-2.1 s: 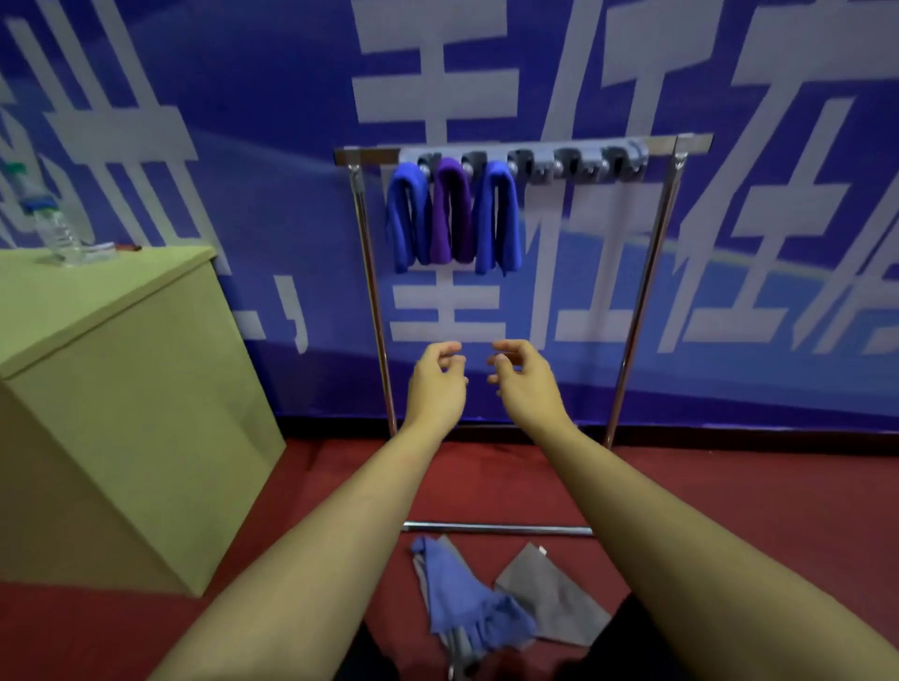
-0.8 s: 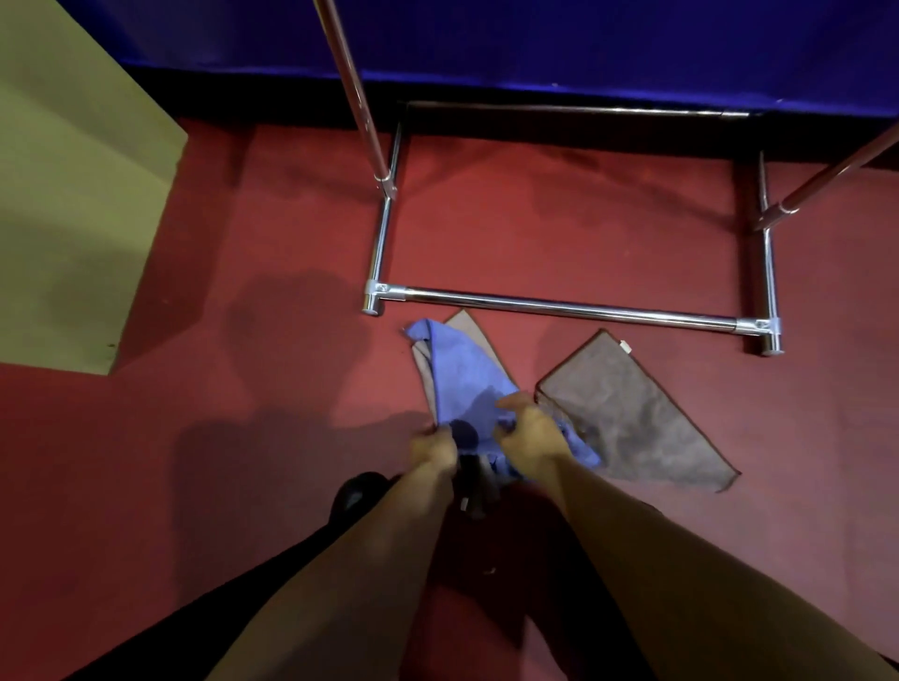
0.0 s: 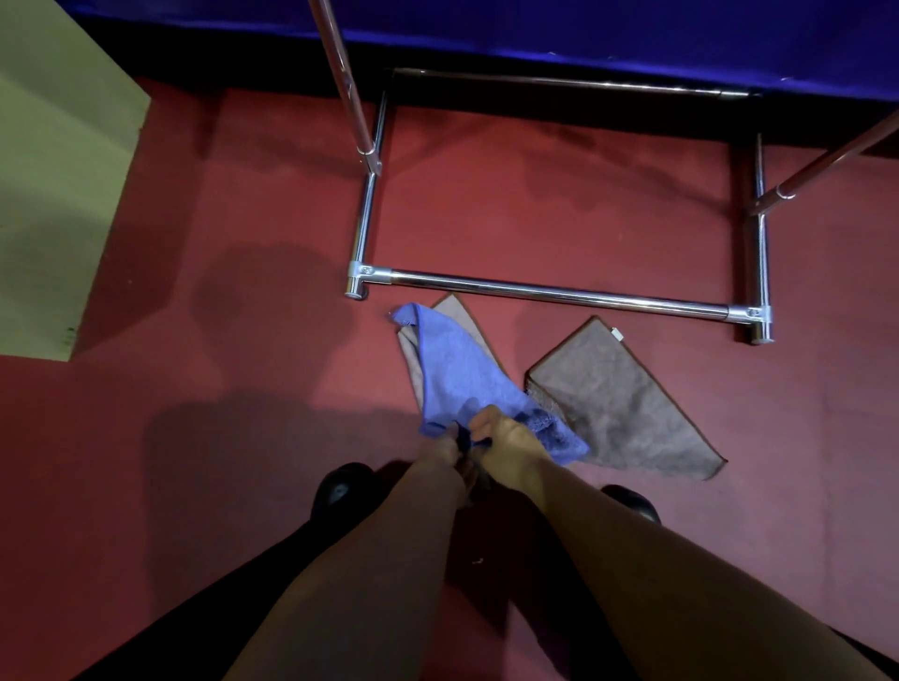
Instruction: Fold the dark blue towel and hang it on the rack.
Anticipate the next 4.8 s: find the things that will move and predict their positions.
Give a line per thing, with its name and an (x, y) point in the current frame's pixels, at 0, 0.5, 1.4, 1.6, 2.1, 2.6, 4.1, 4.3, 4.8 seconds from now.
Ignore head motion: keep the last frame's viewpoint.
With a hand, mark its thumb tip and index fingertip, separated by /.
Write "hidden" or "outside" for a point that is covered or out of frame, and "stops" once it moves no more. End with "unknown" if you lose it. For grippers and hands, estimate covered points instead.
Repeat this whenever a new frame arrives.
fluffy dark blue towel: (472, 386) (465, 376) (466, 258) (518, 268) (561, 203) (601, 228) (579, 272) (585, 197) (615, 161)
left hand: (455, 422)/(475, 434) (473, 376)/(460, 394) (314, 292)/(471, 326) (316, 246)/(501, 280) (305, 230)/(324, 207) (340, 206)/(349, 221) (253, 159)/(229, 92) (102, 32)/outside unknown
right hand: (484, 447)/(479, 429) (472, 419)/(480, 408) unknown

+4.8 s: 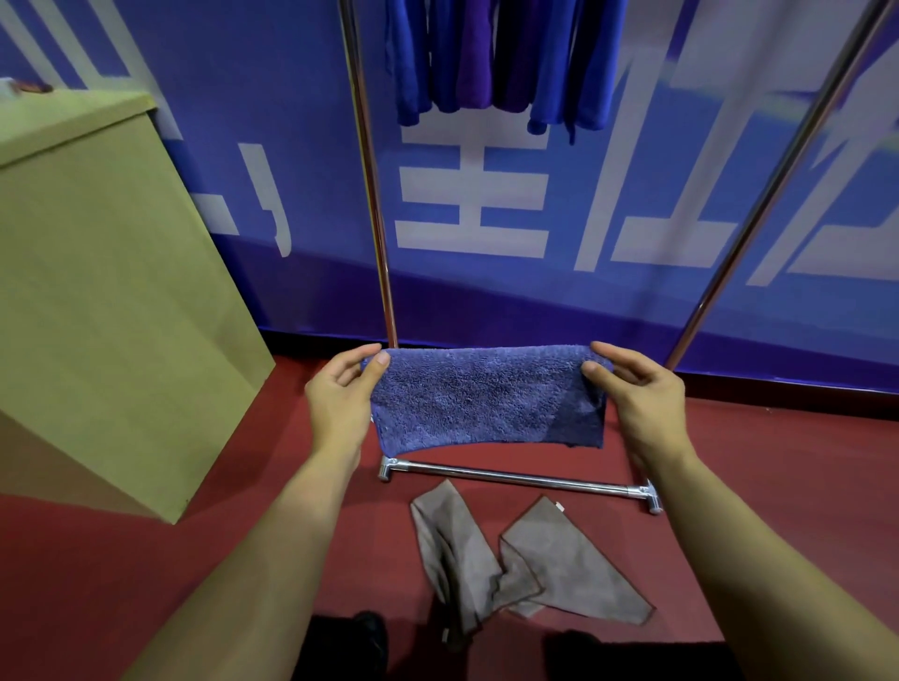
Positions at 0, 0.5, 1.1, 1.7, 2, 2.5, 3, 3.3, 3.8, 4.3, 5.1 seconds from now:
left hand: (385, 360)/(379, 349) (395, 378)/(378, 336) (402, 385)/(405, 359) (404, 385)/(412, 356) (413, 394)/(419, 367) (408, 389)/(408, 366) (396, 369)/(393, 354) (394, 369)/(393, 353) (397, 377)/(393, 346) (399, 382)/(415, 366) (404, 383)/(425, 359)
right hand: (586, 367)/(594, 345) (576, 376)/(590, 332) (582, 386)/(586, 356) (573, 401)/(566, 388) (575, 397)/(571, 369) (578, 388)/(582, 366) (583, 373)/(589, 354) (588, 367)/(593, 348) (589, 370)/(594, 351) (581, 385)/(579, 358) (580, 423)/(568, 408)

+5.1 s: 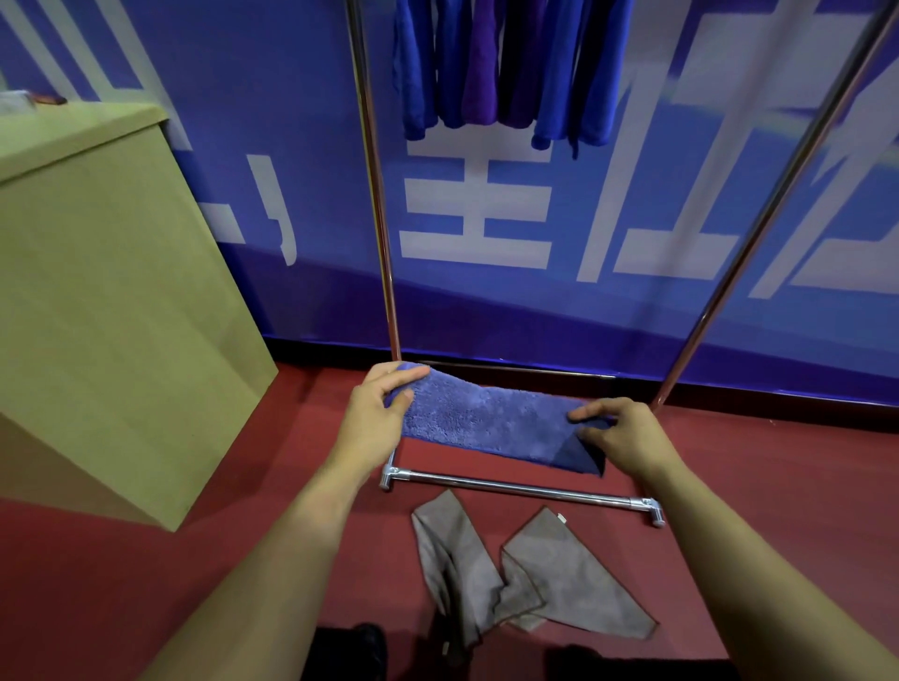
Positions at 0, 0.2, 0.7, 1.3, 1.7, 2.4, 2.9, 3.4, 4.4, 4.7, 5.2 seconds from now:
fluffy dark blue towel: (499, 421) (455, 455) (484, 505) (492, 460) (514, 382) (503, 392) (506, 417) (505, 420) (590, 216) (683, 15) outside
left hand: (407, 393)/(429, 369) (423, 406)/(450, 394) (460, 442)/(486, 430) (467, 415)/(456, 364) (536, 473)/(480, 395) (467, 420)/(493, 420) (472, 422)/(491, 385) (465, 430)/(483, 388) (600, 183)/(606, 91) outside outside
right hand: (583, 434)/(570, 420) (567, 435)/(559, 418) (494, 497)/(476, 472) (497, 435)/(495, 406) (530, 386)/(536, 363) (548, 394)/(548, 390) (534, 418)/(530, 412) (528, 428)/(512, 392) (657, 173)/(671, 112) outside outside

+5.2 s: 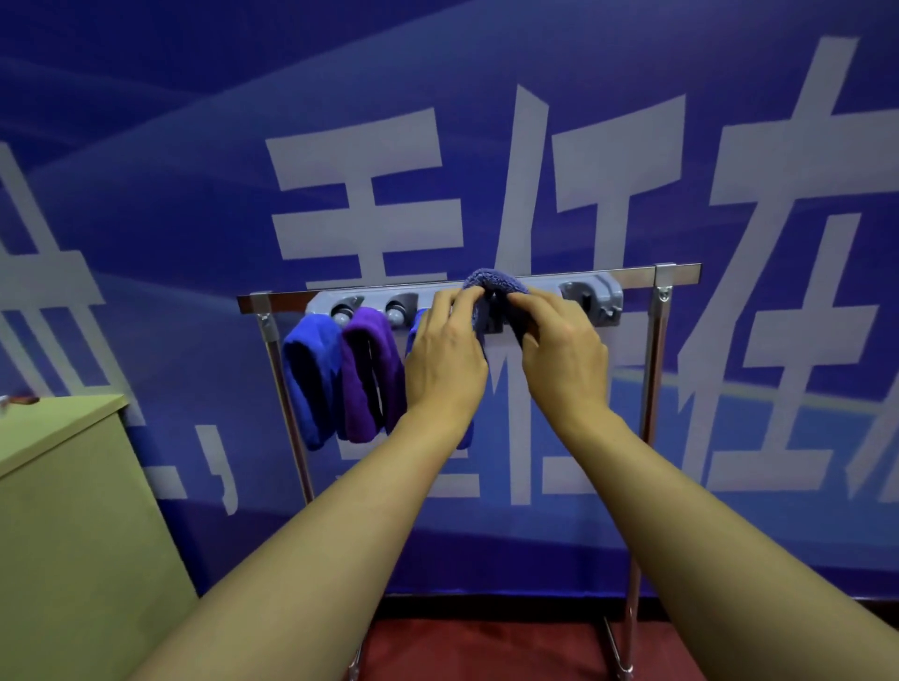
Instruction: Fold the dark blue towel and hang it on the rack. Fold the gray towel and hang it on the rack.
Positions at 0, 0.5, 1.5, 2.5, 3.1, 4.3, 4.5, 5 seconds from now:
fluffy dark blue towel: (497, 305) (498, 351) (492, 355) (503, 386) stops
left hand: (463, 334)/(474, 284) (467, 372)/(471, 334) (469, 358)/(469, 331) (354, 624)/(363, 567) outside outside outside outside
right hand: (532, 330)/(517, 290) (518, 373)/(514, 331) (513, 354)/(504, 337) (419, 626)/(422, 574) outside outside outside outside

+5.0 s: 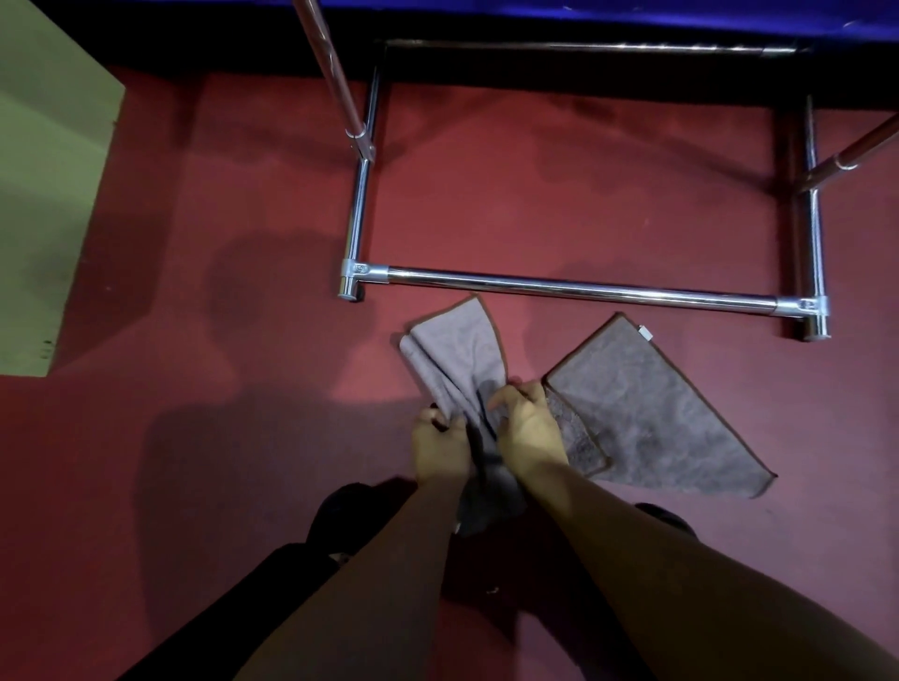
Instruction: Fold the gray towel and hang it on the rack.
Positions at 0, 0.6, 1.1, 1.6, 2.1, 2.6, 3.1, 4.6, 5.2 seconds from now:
gray towel with brown trim: (469, 396) (466, 403) (484, 380) (544, 478) outside (623, 603) (690, 578) hidden hidden
left hand: (454, 422)/(451, 430) (429, 428)/(437, 413) (428, 403)/(407, 334) (247, 467)/(191, 161) (203, 483)/(193, 339) (97, 400)/(47, 248) outside unknown
right hand: (507, 427)/(492, 408) (523, 425)/(499, 380) (539, 388)/(525, 322) (863, 439)/(891, 126) outside/(898, 420) outside outside unknown

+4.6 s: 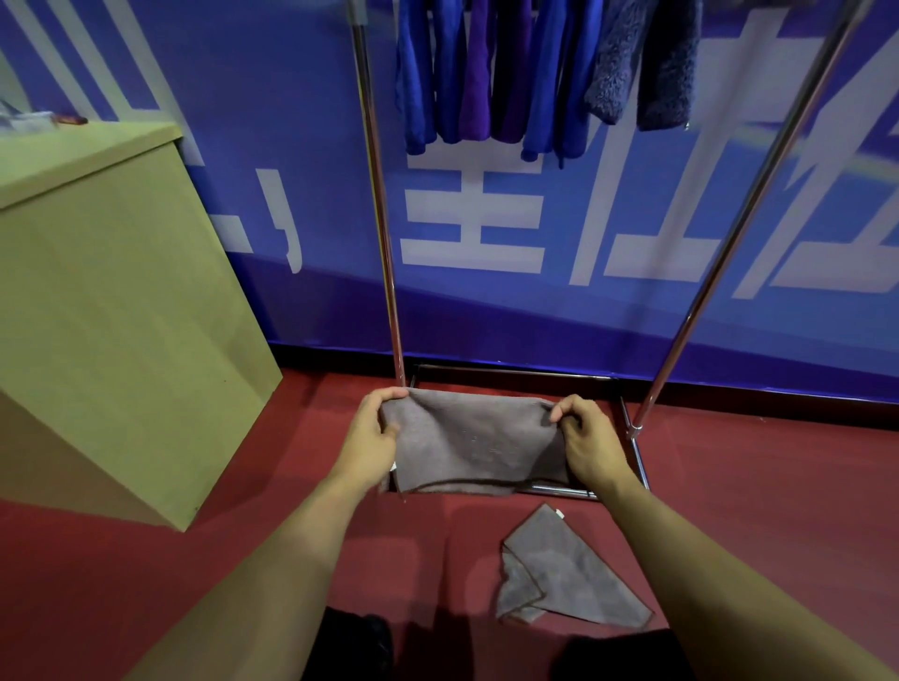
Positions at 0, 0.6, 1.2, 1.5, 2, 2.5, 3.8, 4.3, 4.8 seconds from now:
gray towel with brown trim: (476, 442) (471, 439) (462, 431) (462, 426) (467, 440) (476, 443) (487, 473) (473, 452) (484, 429)
left hand: (390, 428)/(410, 395) (391, 428)/(406, 400) (385, 421)/(385, 393) (386, 430)/(397, 417) (369, 442)/(386, 433) (384, 421)/(405, 434) (466, 436)/(462, 378) (466, 398)/(452, 396) (473, 400)/(469, 431)
right hand: (574, 426)/(550, 423) (542, 448)/(535, 400) (553, 441)/(537, 424) (563, 420)/(530, 421) (541, 436)/(546, 447) (553, 447)/(555, 439) (485, 463)/(485, 419) (484, 430)/(474, 404) (511, 416)/(509, 376)

